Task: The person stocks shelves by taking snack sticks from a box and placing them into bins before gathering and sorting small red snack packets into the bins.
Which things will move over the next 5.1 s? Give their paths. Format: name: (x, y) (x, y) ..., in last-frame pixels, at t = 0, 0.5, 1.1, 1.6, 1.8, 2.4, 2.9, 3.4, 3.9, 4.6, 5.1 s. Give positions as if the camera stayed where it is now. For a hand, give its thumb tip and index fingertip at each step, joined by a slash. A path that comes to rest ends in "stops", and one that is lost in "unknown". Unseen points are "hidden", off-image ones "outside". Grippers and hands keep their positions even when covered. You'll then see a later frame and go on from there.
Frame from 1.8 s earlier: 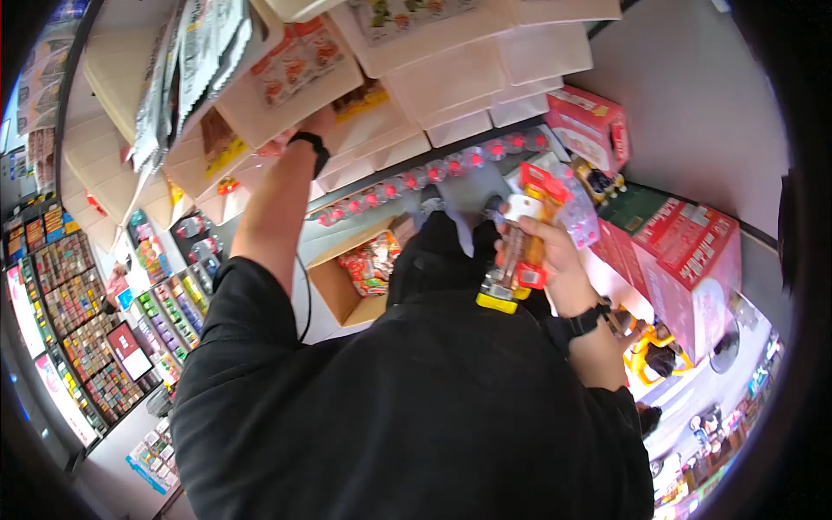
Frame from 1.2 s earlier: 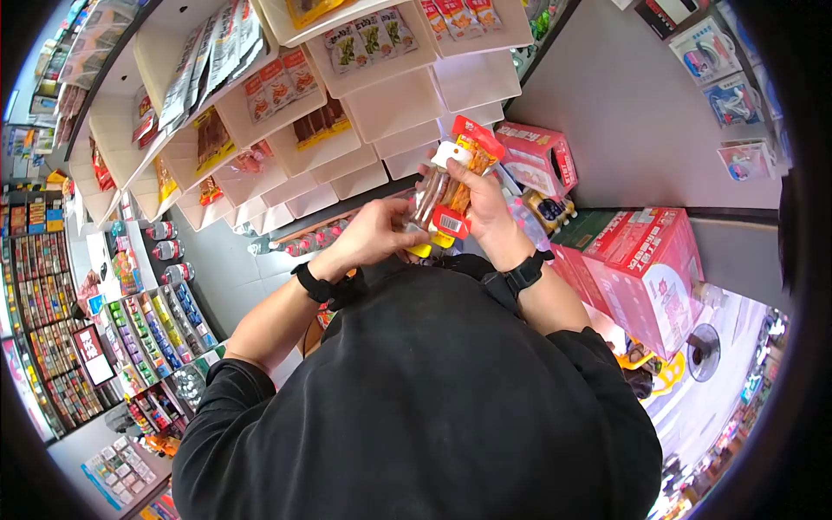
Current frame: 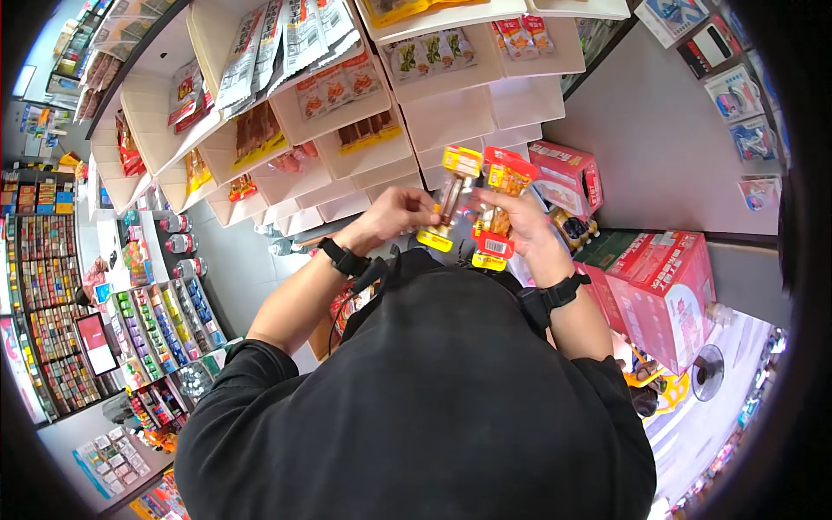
brown snack stick in yellow-ended wrapper: (493, 234) (514, 241) (503, 240) (485, 221) (484, 231) (503, 250) (386, 182) hidden hidden hidden hidden
orange snack stick in red-ended wrapper: hidden hidden hidden hidden hidden hidden (559, 210) (545, 242) (538, 224) (379, 213) (272, 231)
orange snack stick in red-ended wrapper: (502, 201) (529, 226) (528, 219) (509, 201) (507, 213) (545, 203) (567, 212) (551, 241) (547, 227) (466, 204) (407, 218)
left hand: (435, 219)/(434, 215) (362, 128)/(364, 127) (380, 133)/(373, 126) (472, 223)/(470, 221) (471, 233)/(467, 231) (490, 269)/(484, 263) (386, 201)/(388, 205) (355, 124)/(350, 119) (357, 121)/(349, 113) (392, 239)/(390, 232) (279, 247)/(276, 242)
right hand: (487, 194)/(481, 176) (515, 214)/(519, 199) (528, 210)/(518, 184) (508, 205)/(485, 159) (505, 214)/(480, 171) (544, 196)/(533, 165) (563, 204)/(557, 178) (545, 234)/(548, 212) (541, 223)/(540, 196) (457, 184)/(436, 177) (396, 194)/(394, 198)

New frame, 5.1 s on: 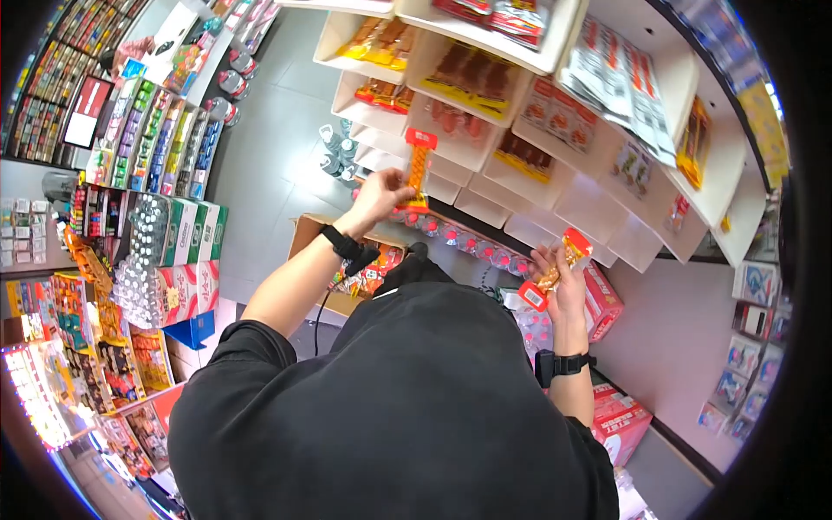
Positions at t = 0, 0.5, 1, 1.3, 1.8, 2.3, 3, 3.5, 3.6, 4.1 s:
orange snack stick in red-ended wrapper: (417, 170) (378, 92) (383, 94) (374, 89) (381, 90) hidden hidden hidden hidden hidden
orange snack stick in red-ended wrapper: (554, 270) (534, 273) (531, 279) (528, 267) (511, 240) (471, 182) (453, 198) (366, 106) (370, 99) hidden
left hand: (414, 191)/(409, 182) (372, 82)/(367, 77) (369, 96)/(370, 91) (365, 102)/(364, 100) (366, 102)/(365, 81) (442, 218)/(450, 206) (448, 190)/(461, 198) (372, 116)/(363, 108) (376, 99)/(367, 92) (387, 70)/(381, 61)
right hand: (565, 249)/(554, 247) (548, 247)/(535, 244) (547, 254)/(535, 250) (542, 241)/(529, 238) (523, 214)/(509, 214) (488, 157)/(465, 154) (453, 235)/(437, 208) (498, 264)/(502, 241) (501, 269)/(506, 247) (523, 287)/(529, 273)

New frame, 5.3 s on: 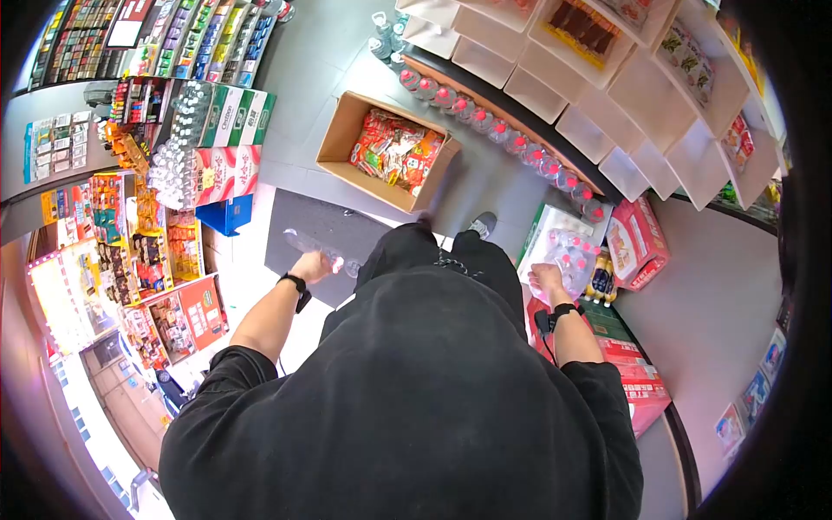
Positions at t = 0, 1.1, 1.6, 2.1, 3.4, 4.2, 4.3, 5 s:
open cardboard box: (387, 152) (387, 152) (387, 154) (434, 176) (435, 170) (440, 177) stops
left hand: (331, 270)/(327, 269) (360, 194)/(359, 190) (370, 222)/(370, 217) (378, 231)/(380, 225) (399, 175)/(400, 172) (413, 176)/(415, 169) (414, 175)/(415, 167) (410, 164)/(411, 158)
right hand: (532, 264)/(529, 267) (405, 210)/(412, 209) (418, 189)/(424, 194) (474, 220)/(480, 222) (422, 144)/(420, 137) (432, 163)/(432, 161) (422, 160)/(421, 156) (427, 150)/(429, 144)

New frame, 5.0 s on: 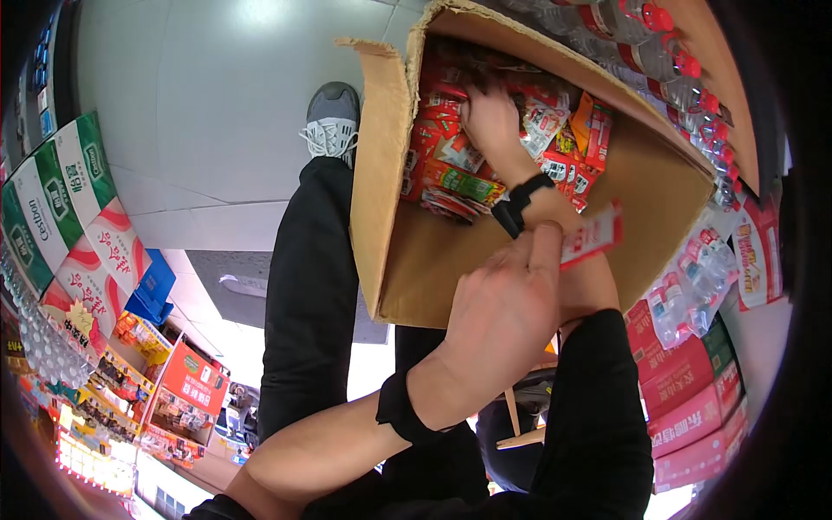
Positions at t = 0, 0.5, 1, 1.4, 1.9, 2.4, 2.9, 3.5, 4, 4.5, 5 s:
bunch of small red snack packets: (589, 238) (538, 218) (548, 223) (548, 213) (548, 214) (556, 232) (529, 218) (521, 204) (587, 246) stops
left hand: (549, 273)/(554, 244) (587, 259)/(561, 218) (573, 246)/(565, 236) (570, 236)/(561, 218) (599, 260)/(570, 218) (588, 263)/(579, 244) (564, 248)/(555, 223) (563, 239)/(549, 210) (605, 299)/(590, 233) (597, 296)/(584, 234) (601, 298)/(583, 222)
right hand: (471, 101)/(470, 82) (511, 275)/(536, 228) (477, 109)/(481, 85) (461, 110)/(470, 80) (546, 255)/(552, 212) (452, 119)/(458, 88) (507, 161)/(511, 145) (544, 272)/(575, 212) (603, 225)/(596, 199) (482, 120)/(479, 107) (432, 139)/(440, 127)

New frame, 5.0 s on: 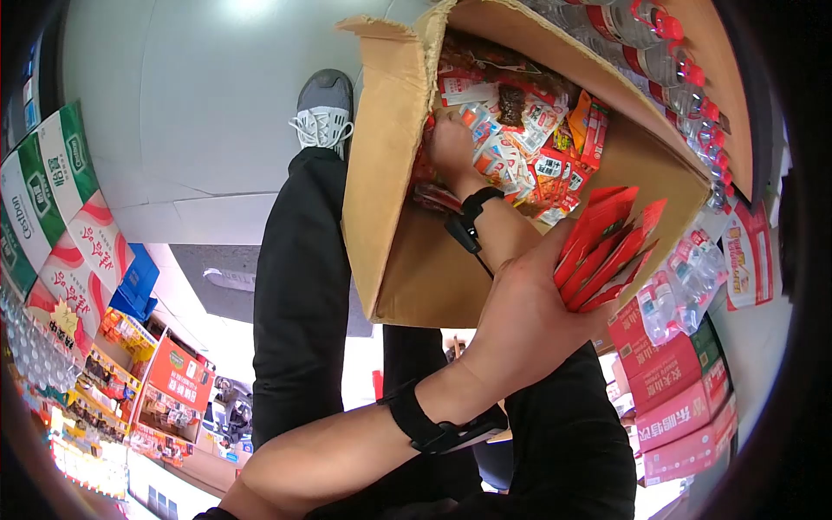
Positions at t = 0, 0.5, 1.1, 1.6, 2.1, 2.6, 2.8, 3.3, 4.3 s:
bunch of small red snack packets: (605, 250) (580, 229) (613, 270) (603, 250) (591, 224) (576, 212) (534, 191) (570, 225) (590, 257)
left hand: (614, 303)/(598, 227) (598, 272)/(578, 210) (622, 334)/(603, 241) (617, 310)/(594, 225) (616, 286)/(595, 204) (605, 273)/(585, 209) (581, 246)/(562, 196) (605, 280)/(580, 219) (606, 320)/(589, 237)
right hand: (429, 132)/(436, 120) (606, 225)/(600, 195) (636, 325)/(622, 262) (468, 93)/(460, 73) (466, 79)/(462, 50) (476, 90)/(478, 71) (547, 142)/(551, 122) (574, 288)/(597, 261) (615, 311)/(618, 270)

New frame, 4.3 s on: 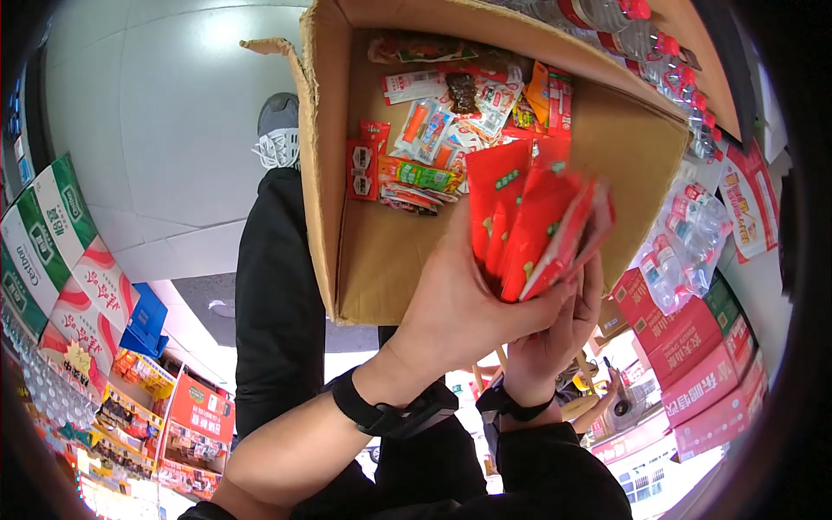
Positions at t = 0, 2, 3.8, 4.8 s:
bunch of small red snack packets: (533, 224) (570, 264) (573, 246) (580, 316)
left hand: (559, 292)/(522, 199) (560, 340)/(549, 218) (559, 312)/(531, 205) (580, 378)/(576, 291)
right hand: (579, 281)/(581, 235) (560, 251)/(557, 230) (589, 231)/(584, 219) (624, 338)/(614, 300)

